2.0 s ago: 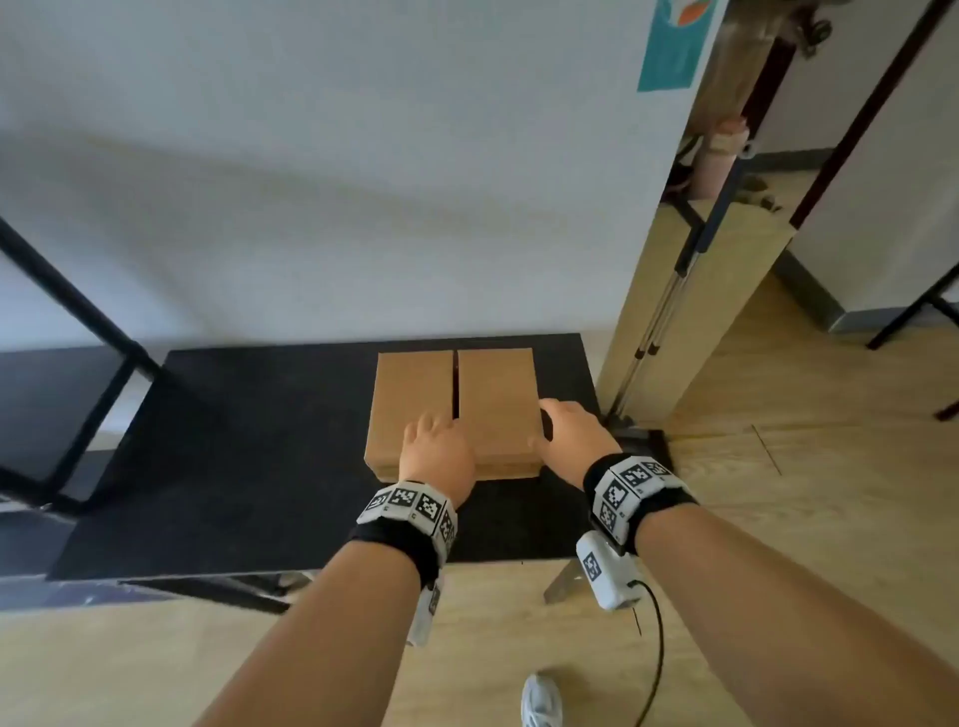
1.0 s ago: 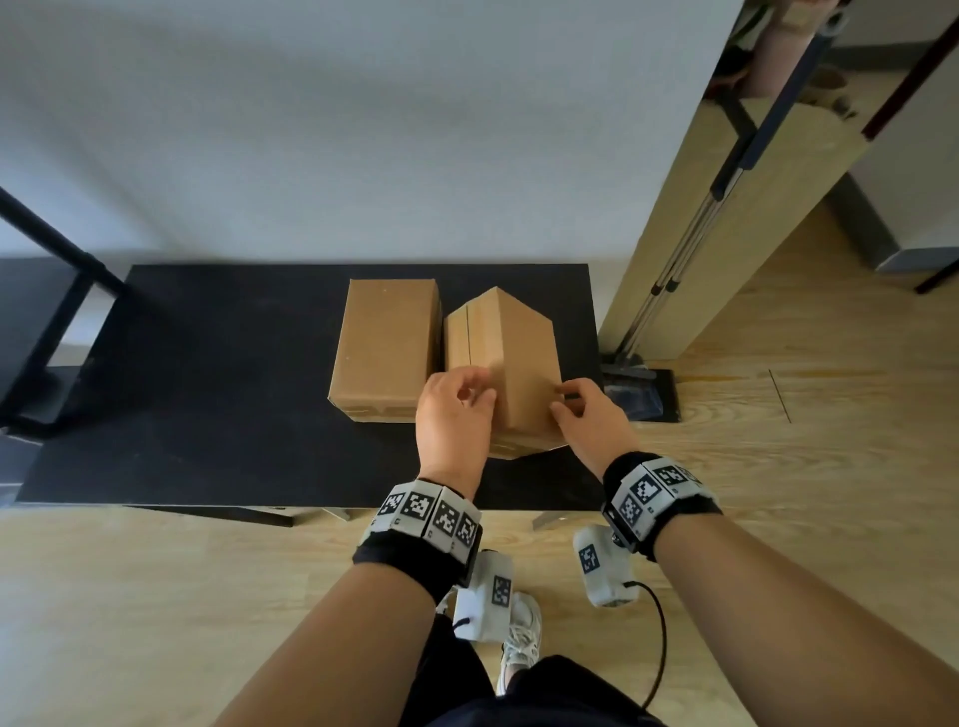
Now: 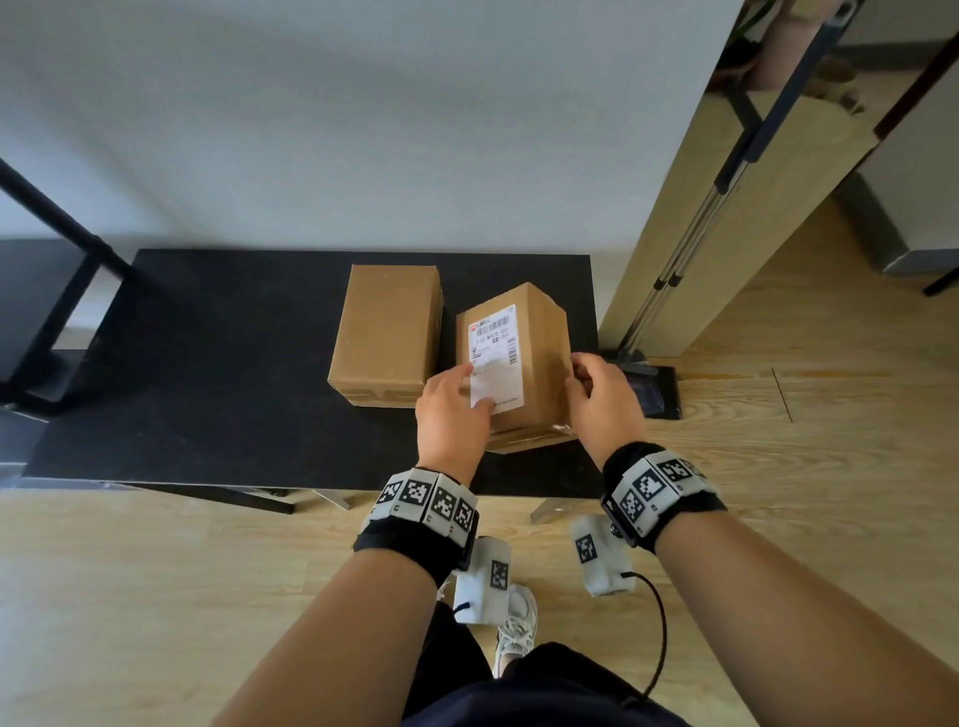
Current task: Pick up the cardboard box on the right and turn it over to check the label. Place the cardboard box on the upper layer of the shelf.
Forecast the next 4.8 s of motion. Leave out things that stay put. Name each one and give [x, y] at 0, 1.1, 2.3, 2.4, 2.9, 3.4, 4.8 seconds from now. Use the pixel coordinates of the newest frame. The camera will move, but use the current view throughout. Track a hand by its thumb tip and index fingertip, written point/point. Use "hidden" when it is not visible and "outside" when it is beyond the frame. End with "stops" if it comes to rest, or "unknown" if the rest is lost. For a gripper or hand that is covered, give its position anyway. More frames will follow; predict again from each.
cardboard box with shipping label: [514, 366] [546, 267] [603, 21] [598, 21] [566, 25] [490, 60] outside
left hand: [487, 395]/[469, 359] [500, 289]/[473, 279] [457, 157]/[423, 48] [455, 156]/[421, 52] [443, 113]/[432, 82] [375, 129]/[397, 126] outside
right hand: [570, 375]/[571, 353] [591, 305]/[594, 279] [682, 150]/[690, 66] [681, 147]/[685, 66] [667, 101]/[665, 77] [599, 104]/[602, 97] outside

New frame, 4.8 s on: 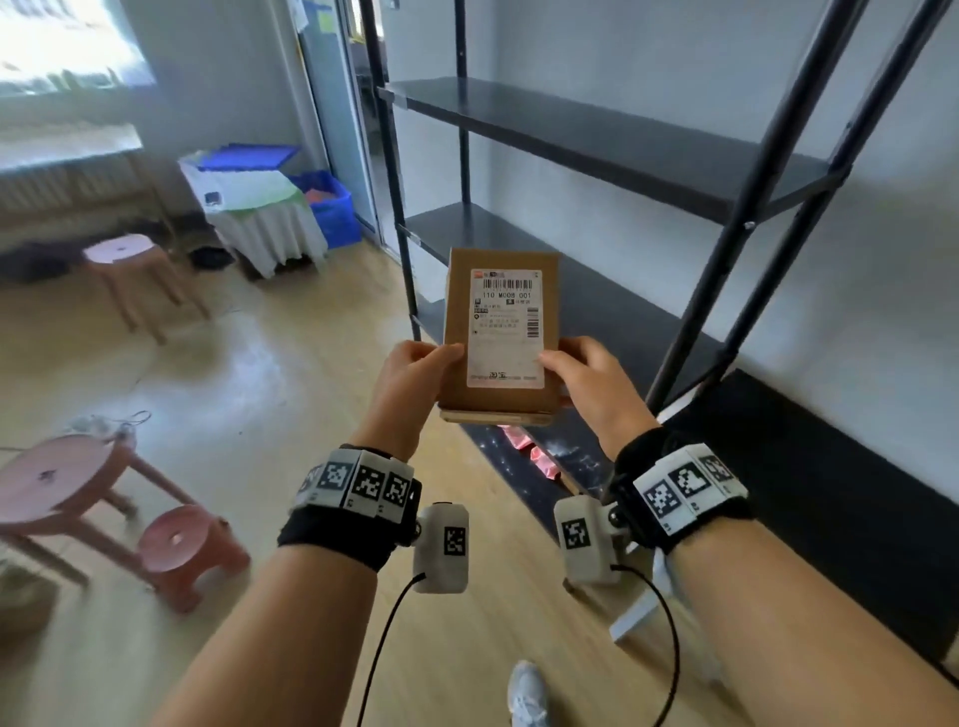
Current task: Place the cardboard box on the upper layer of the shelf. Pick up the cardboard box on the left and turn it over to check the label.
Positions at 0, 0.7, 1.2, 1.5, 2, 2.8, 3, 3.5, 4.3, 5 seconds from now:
cardboard box with shipping label: [502, 333] [397, 248] [359, 156] [349, 79] [391, 38] [404, 44] [396, 43] [396, 43] hidden hidden
left hand: [457, 345]/[448, 352] [375, 251]/[366, 255] [337, 163]/[333, 165] [328, 90]/[328, 93] [376, 33]/[379, 39] [398, 25]/[404, 23] [399, 19]/[407, 4] [447, 52]/[465, 40] [615, 258]/[649, 260] [907, 461]/[941, 470]
right hand: [541, 346]/[541, 344] [418, 245]/[420, 251] [376, 157]/[381, 164] [363, 81]/[373, 88] [403, 30]/[421, 43] [422, 25]/[434, 52] [421, 33]/[445, 41] [455, 64]/[482, 63] [608, 285]/[655, 299] [941, 546]/outside

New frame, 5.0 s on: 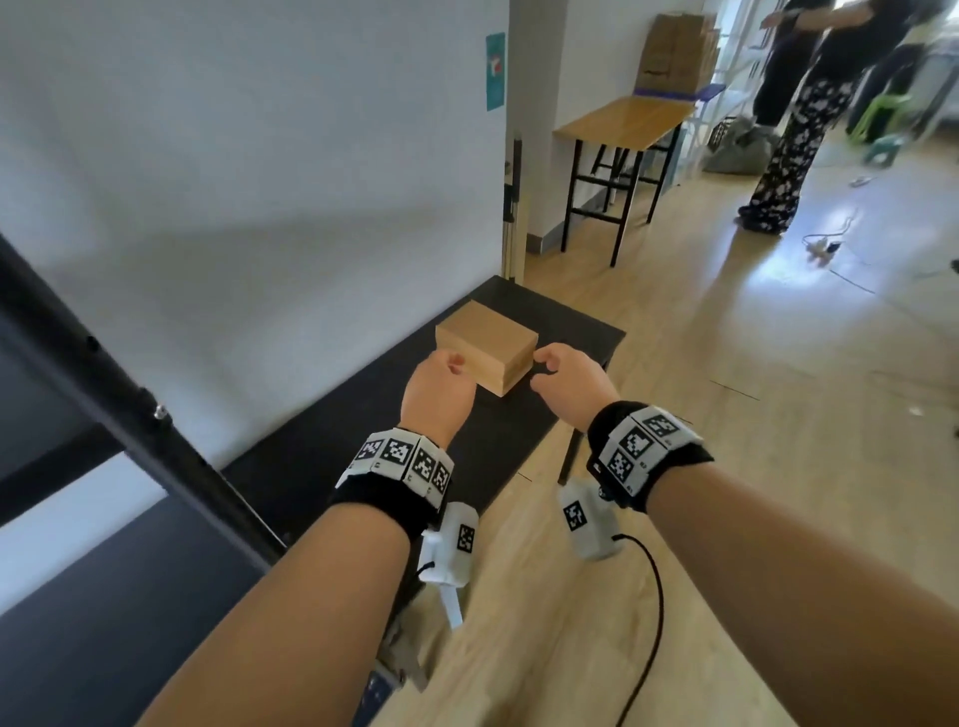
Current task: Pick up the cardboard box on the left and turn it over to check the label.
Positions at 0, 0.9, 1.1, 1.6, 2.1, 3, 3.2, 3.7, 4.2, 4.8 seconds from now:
cardboard box with shipping label: [485, 343] [489, 336] [484, 339] [470, 370] [464, 374] [458, 392] [459, 392] [482, 382] [462, 363] [410, 239]
left hand: [466, 371]/[461, 355] [503, 359]/[483, 357] [502, 360]/[485, 357] [477, 391]/[473, 384] [480, 372]/[436, 385] [464, 395]/[439, 396] [474, 400]/[426, 420] [485, 396]/[449, 408] [469, 370]/[451, 377] [427, 264]/[390, 261]
right hand: [540, 376]/[533, 363] [524, 334]/[515, 324] [518, 337]/[510, 323] [495, 363]/[494, 348] [501, 366]/[495, 360] [496, 379]/[488, 378] [503, 373]/[492, 356] [513, 359]/[508, 349] [486, 349]/[483, 351] [460, 240]/[442, 228]

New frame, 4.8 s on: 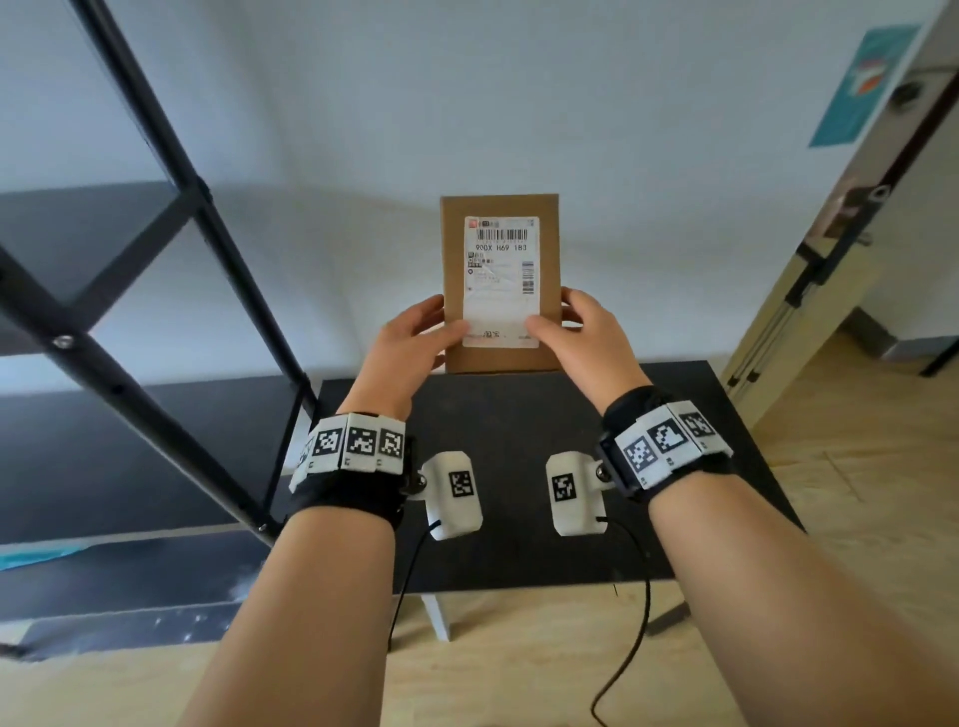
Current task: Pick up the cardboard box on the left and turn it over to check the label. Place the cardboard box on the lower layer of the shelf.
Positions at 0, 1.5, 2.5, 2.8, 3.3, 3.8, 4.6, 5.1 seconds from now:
cardboard box with shipping label: [502, 282] [487, 235] outside outside outside outside outside outside
left hand: [465, 323]/[449, 297] [441, 290]/[426, 256] outside outside outside outside outside outside
right hand: [528, 314]/[539, 288] [534, 271]/[547, 240] outside outside outside outside outside outside

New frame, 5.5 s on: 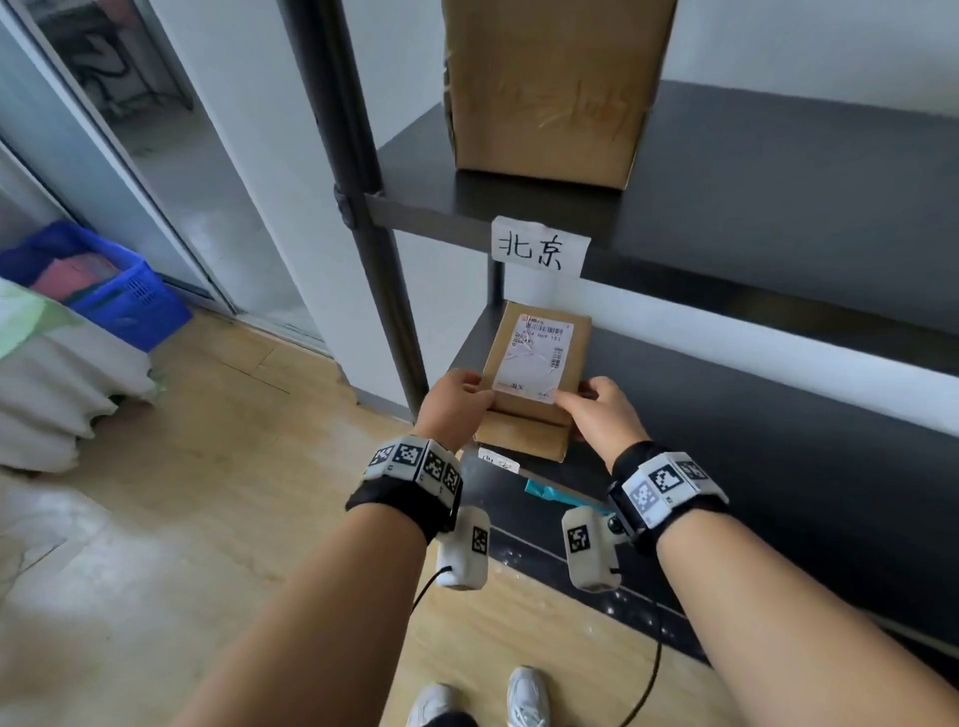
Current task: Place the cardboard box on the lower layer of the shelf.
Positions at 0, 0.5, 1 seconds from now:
left hand: [493, 391]/[483, 380] [486, 379]/[481, 360] [465, 406]/[472, 390]
right hand: [549, 389]/[568, 387] [550, 390]/[584, 377] [573, 443]/[603, 420]

